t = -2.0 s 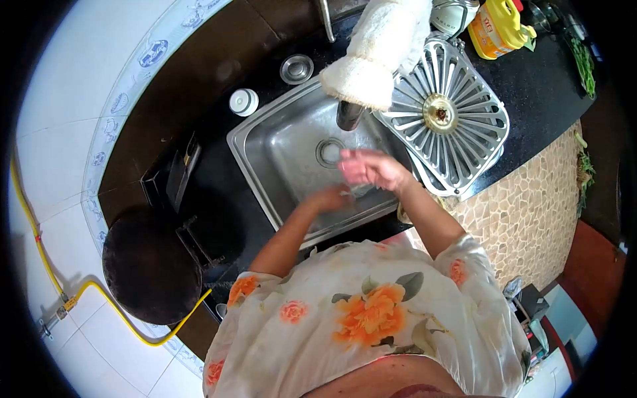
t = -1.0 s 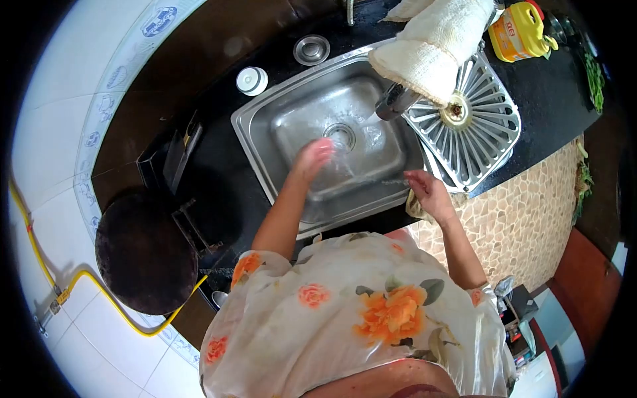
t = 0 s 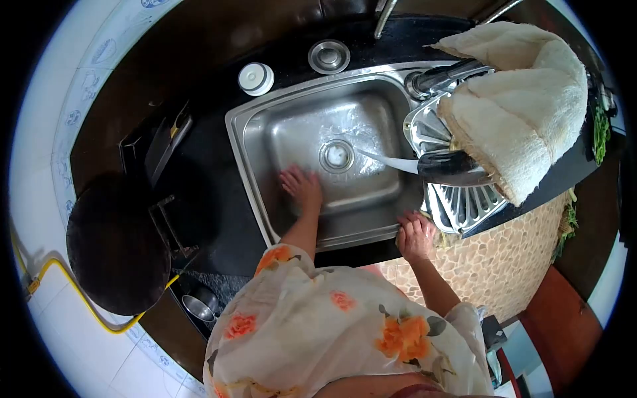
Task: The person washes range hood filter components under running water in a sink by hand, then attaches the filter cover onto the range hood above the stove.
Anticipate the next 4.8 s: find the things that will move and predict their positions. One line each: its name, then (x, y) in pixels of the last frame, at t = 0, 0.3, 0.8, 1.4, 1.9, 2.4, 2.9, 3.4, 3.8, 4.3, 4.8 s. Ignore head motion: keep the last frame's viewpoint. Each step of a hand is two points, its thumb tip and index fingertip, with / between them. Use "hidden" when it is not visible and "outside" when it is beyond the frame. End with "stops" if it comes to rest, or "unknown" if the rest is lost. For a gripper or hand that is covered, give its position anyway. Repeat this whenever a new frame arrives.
small clear plastic oil cup: (466, 149) (466, 149) (466, 149) (466, 149) (466, 149) (466, 149) (466, 149) (460, 145) (445, 160) (352, 151) (370, 159)
left hand: (312, 172)/(291, 165) (367, 177)/(363, 162) (362, 137)/(358, 117) (384, 174)/(399, 163) (311, 212)/(309, 208) (358, 120)/(346, 106) (385, 119)/(392, 131) (365, 122)/(373, 127) (396, 165)/(393, 153) (343, 149)/(343, 141) (361, 150)/(373, 153)
right hand: (402, 230)/(402, 219) (402, 231)/(402, 221) (402, 230)/(402, 219) (402, 230)/(402, 222) (400, 230)/(402, 221) (400, 229)/(402, 219) (415, 233)/(417, 221) (468, 157)/(477, 153) (466, 175)/(471, 157) (371, 162)/(375, 141) (379, 126)/(384, 115)

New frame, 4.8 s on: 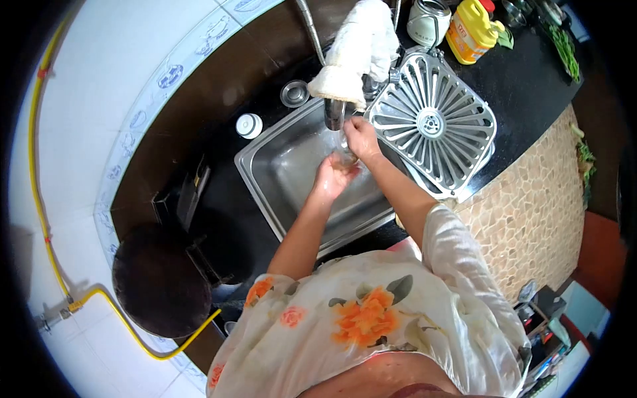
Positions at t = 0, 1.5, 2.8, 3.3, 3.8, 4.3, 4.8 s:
small clear plastic oil cup: (344, 156) (348, 146) (334, 169) (363, 174) (364, 173) (348, 154) (287, 176)
round metal sink strainer: (295, 94) (295, 94) (302, 94) (326, 167) (333, 168) stops
left hand: (335, 152)/(345, 152) (355, 172)/(356, 160) (314, 101)/(302, 95) (342, 179)/(342, 158) (345, 177)/(340, 159) (346, 146)/(351, 147) (361, 165)/(366, 162)
right hand: (337, 127)/(342, 120) (348, 149)/(352, 137) (354, 164)/(332, 158) (375, 169)/(374, 162) (376, 174)/(378, 162) (355, 173)/(365, 145) (475, 165)/(485, 160)

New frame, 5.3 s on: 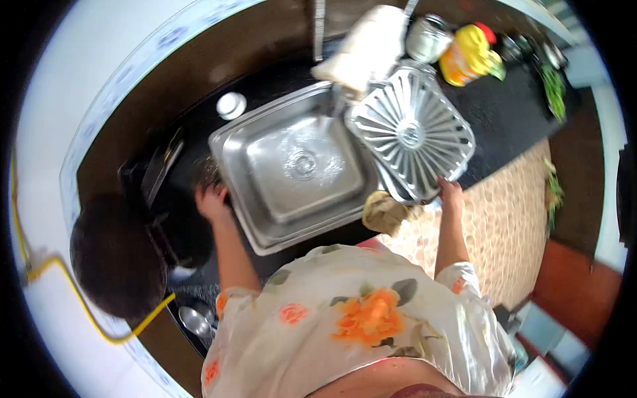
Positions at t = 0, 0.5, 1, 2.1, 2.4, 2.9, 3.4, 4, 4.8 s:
slotted metal filter cover: (410, 133) (420, 149) (360, 184) (294, 184) (310, 164) (311, 161) (294, 162) (295, 158) (311, 172)
small clear plastic oil cup: (207, 174) (197, 190) stops
left hand: (207, 187)/(199, 184) (200, 200)/(186, 214) (258, 172)/(280, 164) (327, 153)/(302, 140) (373, 159)/(362, 147) (343, 149)/(332, 117) (341, 143)/(326, 116) (331, 123)/(309, 101) (320, 125)/(305, 117)
right hand: (440, 176)/(442, 179) (450, 193)/(455, 177) (430, 219)/(424, 201) (361, 174)/(355, 165) (356, 169)/(352, 159) (366, 166)/(359, 158) (347, 157)/(340, 151) (349, 168)/(344, 160) (342, 154)/(337, 145)

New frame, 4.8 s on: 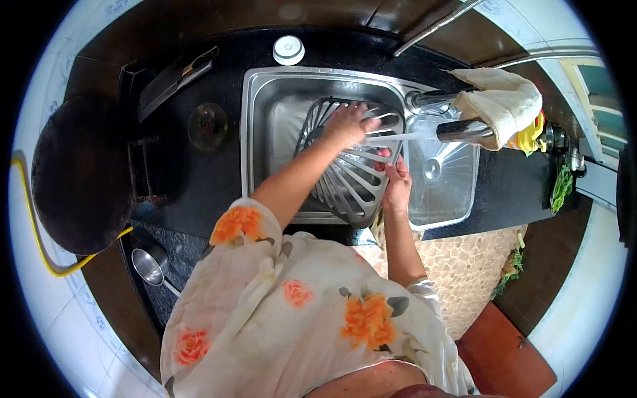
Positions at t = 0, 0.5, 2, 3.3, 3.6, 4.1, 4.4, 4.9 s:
slotted metal filter cover: (338, 159) (327, 148) (385, 182) (343, 142) (348, 155) (344, 158) (345, 151) (355, 148)
left hand: (379, 121)/(362, 103) (382, 163)/(378, 136) (398, 88)/(373, 98) (408, 183)/(406, 150) (386, 94)/(372, 81) (366, 122)/(355, 103) (345, 166)/(327, 145) (347, 118)/(340, 104)
right hand: (389, 161)/(388, 150) (391, 158)/(390, 147) (433, 233)/(424, 221) (399, 179)/(394, 172) (386, 188)/(381, 179) (385, 193)/(380, 184) (386, 197)/(382, 189) (391, 131)/(382, 130)

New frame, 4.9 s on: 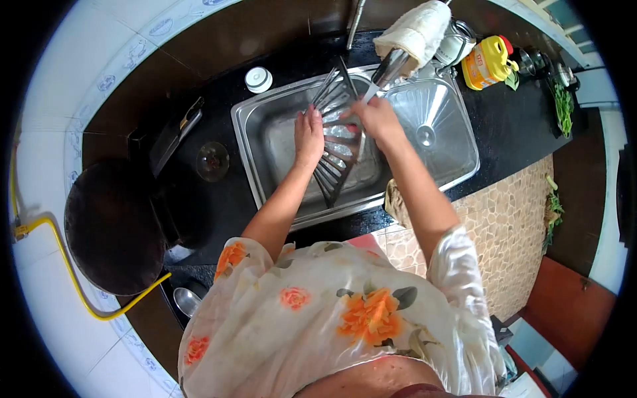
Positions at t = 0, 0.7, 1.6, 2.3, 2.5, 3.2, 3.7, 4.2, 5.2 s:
slotted metal filter cover: (333, 134) (362, 138) (326, 199) (477, 150) (484, 162) (503, 154) (502, 151) stops
solid square metal hood tray: (427, 136) (427, 136) (427, 136) (427, 136) (427, 136) (428, 137) (402, 161) (323, 123) (350, 136)
left hand: (317, 113)/(310, 106) (357, 102)/(350, 95) (248, 159)/(296, 172) (445, 168)/(443, 133) (459, 169)/(454, 140) (408, 144)/(399, 145) (371, 175)/(370, 169) (291, 144)/(291, 135) (346, 155)/(342, 128)
right hand: (353, 106)/(348, 109) (387, 105)/(383, 108) (398, 273)/(400, 258) (501, 231)/(500, 217) (482, 218)/(483, 206) (501, 195)/(503, 187) (500, 199)/(496, 193) (457, 176)/(454, 169) (418, 162)/(402, 159)

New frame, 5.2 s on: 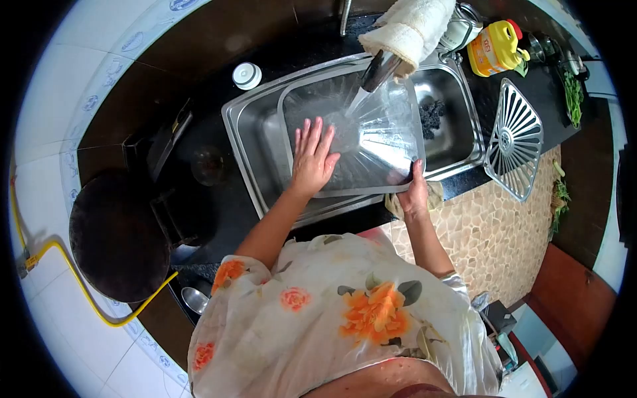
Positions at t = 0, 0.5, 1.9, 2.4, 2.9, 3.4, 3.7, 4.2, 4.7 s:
solid square metal hood tray: (346, 131) (355, 132) (337, 144) (334, 144) (311, 116) (319, 140) (304, 128) (323, 138) (316, 124)
left hand: (340, 157)/(335, 129) (352, 94)/(336, 84) (353, 67)/(348, 64) (356, 85)/(348, 84) (386, 110)/(378, 89) (323, 82)/(288, 80) (357, 112)/(324, 95) (321, 88)/(305, 79) (385, 114)/(378, 92)
right hand: (419, 160)/(403, 155) (398, 148)/(390, 158) (384, 164)/(386, 177) (385, 175)/(383, 178) (384, 108)/(372, 108) (371, 131)/(368, 136) (374, 126)/(370, 132) (381, 164)/(378, 162) (391, 105)/(376, 114)

